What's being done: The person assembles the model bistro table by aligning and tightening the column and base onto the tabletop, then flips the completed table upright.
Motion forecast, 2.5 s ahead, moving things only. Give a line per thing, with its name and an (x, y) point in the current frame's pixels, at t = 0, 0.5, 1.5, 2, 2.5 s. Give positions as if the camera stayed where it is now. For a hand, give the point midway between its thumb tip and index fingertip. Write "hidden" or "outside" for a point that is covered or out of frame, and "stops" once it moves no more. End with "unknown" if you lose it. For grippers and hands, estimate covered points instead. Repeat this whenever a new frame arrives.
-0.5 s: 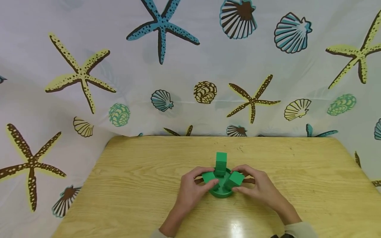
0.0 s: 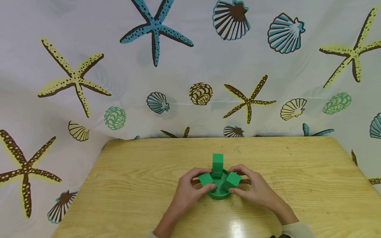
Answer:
green three-legged model table: (219, 182) (218, 183) (219, 172) (218, 165) (217, 172)
left hand: (201, 171) (199, 176) (196, 165) (194, 164) (194, 162)
right hand: (215, 174) (213, 174) (216, 170) (216, 165) (215, 162)

